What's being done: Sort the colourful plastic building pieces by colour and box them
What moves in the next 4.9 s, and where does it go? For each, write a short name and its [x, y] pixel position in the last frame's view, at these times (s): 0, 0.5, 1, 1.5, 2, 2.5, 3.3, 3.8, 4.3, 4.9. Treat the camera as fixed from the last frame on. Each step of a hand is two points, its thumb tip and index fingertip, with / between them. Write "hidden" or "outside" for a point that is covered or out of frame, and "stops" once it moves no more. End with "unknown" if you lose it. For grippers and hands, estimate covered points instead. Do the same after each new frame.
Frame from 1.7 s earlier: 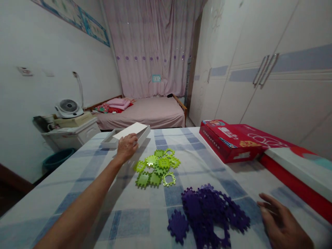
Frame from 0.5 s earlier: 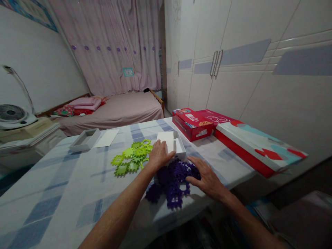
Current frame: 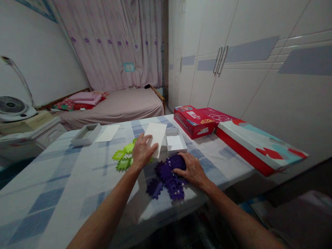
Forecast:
flat white box lid: [155, 138] [92, 171] [87, 176] stops
bunch of purple building pieces: [169, 176] [171, 171] [172, 131] [175, 172] [173, 169] [173, 163] [173, 138] [163, 173] [163, 172] [160, 176]
green open-frame building piece: [147, 159] [147, 159] [147, 159] [147, 159] [147, 159] [147, 159] hidden hidden hidden [146, 166]
left hand: [154, 144]/[151, 137] [87, 175]/[81, 170] [174, 198]/[171, 168] [173, 186]/[168, 165] [168, 177]/[169, 161] [164, 166]/[168, 158] [165, 139]/[169, 131] [160, 166]/[161, 157] [160, 164]/[162, 157] [160, 196]/[158, 170]
right hand: [175, 169]/[178, 155] [177, 163]/[179, 152] [170, 135]/[174, 124] [183, 167]/[184, 154] [177, 175]/[176, 159] [177, 167]/[176, 159] [178, 138]/[177, 130] [179, 162]/[178, 156] [173, 168]/[171, 156] [169, 176]/[165, 163]

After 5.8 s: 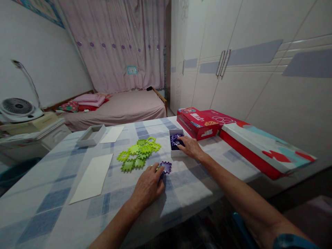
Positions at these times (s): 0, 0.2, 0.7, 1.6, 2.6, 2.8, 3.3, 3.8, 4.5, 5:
small white cardboard box: [178, 143] [178, 143] [178, 143] [178, 143] [178, 142] [178, 143] [184, 155] stops
bunch of purple building pieces: [176, 141] [176, 141] [175, 142] [160, 173] [177, 143] [178, 143] [183, 154] stops
green open-frame building piece: hidden hidden hidden hidden [172, 141] [175, 141] [175, 141] [185, 151] [163, 154] [163, 154]
left hand: [159, 181]/[164, 168] [162, 177]/[167, 167] [166, 174]/[167, 164] [157, 181]/[156, 166] [171, 153]/[171, 146] [172, 156]/[173, 146] [182, 172]/[183, 162] [184, 168]/[184, 157] [182, 165]/[185, 159] [183, 166]/[186, 160]
right hand: [179, 144]/[177, 138] [181, 145]/[179, 143] [180, 138]/[175, 135] [167, 174]/[165, 164] [186, 151]/[183, 148] [186, 154]/[183, 152] [196, 167]/[193, 165] [188, 151]/[187, 150] [176, 142]/[176, 138] [183, 144]/[181, 142]

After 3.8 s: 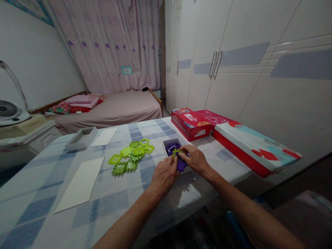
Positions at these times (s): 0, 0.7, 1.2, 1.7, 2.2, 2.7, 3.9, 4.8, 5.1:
green open-frame building piece: [177, 152] [155, 157] stops
left hand: [176, 170]/[177, 159] [174, 166]/[178, 160] [176, 168]/[179, 161] [179, 168]/[180, 163] [179, 165]/[181, 164] [173, 157]/[174, 156] [168, 146]/[168, 145] [155, 151]/[157, 149] [98, 170]/[97, 165]
right hand: [180, 152]/[180, 151] [168, 143]/[169, 139] [176, 146]/[174, 143] [177, 148]/[176, 146] [183, 153]/[181, 151] [184, 147]/[182, 145] [177, 148]/[176, 148] [174, 151]/[171, 149] [176, 149]/[173, 146]

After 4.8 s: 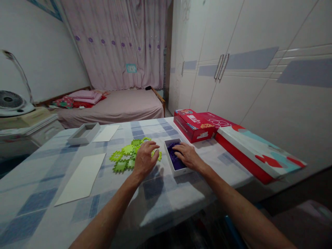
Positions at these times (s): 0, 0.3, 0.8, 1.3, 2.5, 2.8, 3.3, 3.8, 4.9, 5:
small white cardboard box: [178, 157] [178, 157] [178, 157] [178, 157] [178, 157] [178, 157] [178, 157] [176, 166] [218, 156] [218, 155]
flat white box lid: [82, 178] [82, 178] [80, 177] [81, 176] [179, 149] [174, 149] [178, 148] [176, 149] [220, 148] [219, 148]
left hand: [158, 150]/[160, 148] [100, 166]/[99, 161] [92, 186]/[76, 177] [96, 188]/[74, 173] [175, 160]/[173, 154] [172, 154]/[174, 151] [171, 153]/[172, 151] [167, 158]/[171, 157] [158, 161]/[162, 158] [151, 158]/[155, 155]
right hand: [176, 151]/[173, 149] [178, 149]/[175, 146] [169, 193]/[162, 187] [147, 216]/[143, 198] [192, 149]/[190, 140] [179, 160]/[174, 152] [176, 161]/[181, 145] [171, 162]/[180, 147] [219, 152]/[220, 143] [216, 154]/[217, 145]

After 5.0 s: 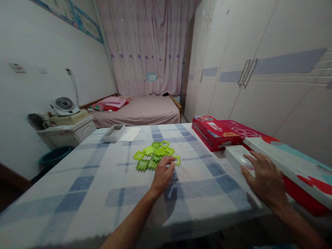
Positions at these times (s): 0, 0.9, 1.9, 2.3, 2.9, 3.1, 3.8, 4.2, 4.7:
small white cardboard box: [114, 133] [114, 133] [193, 146] [192, 150] stops
green open-frame building piece: [176, 160] [176, 160] [176, 160] [176, 160] [174, 160] [191, 146] [193, 153] stops
bunch of green building pieces: [153, 155] [153, 155] [153, 155] [153, 155] [153, 155] [153, 155] [154, 153] [152, 153] [191, 134]
left hand: [172, 162]/[175, 160] [110, 142]/[113, 138] [199, 157]/[200, 158] [161, 154]/[160, 148] [148, 156]/[146, 151] [146, 154]/[146, 151] [149, 155]/[149, 150] [149, 156]/[149, 150] [148, 156]/[149, 153]
right hand: [242, 166]/[243, 157] [213, 180]/[211, 174] [213, 178]/[209, 174] [202, 173]/[196, 168] [174, 161]/[174, 153] [188, 148]/[191, 142] [156, 158]/[159, 142] [156, 159]/[155, 149] [186, 138]/[191, 132]

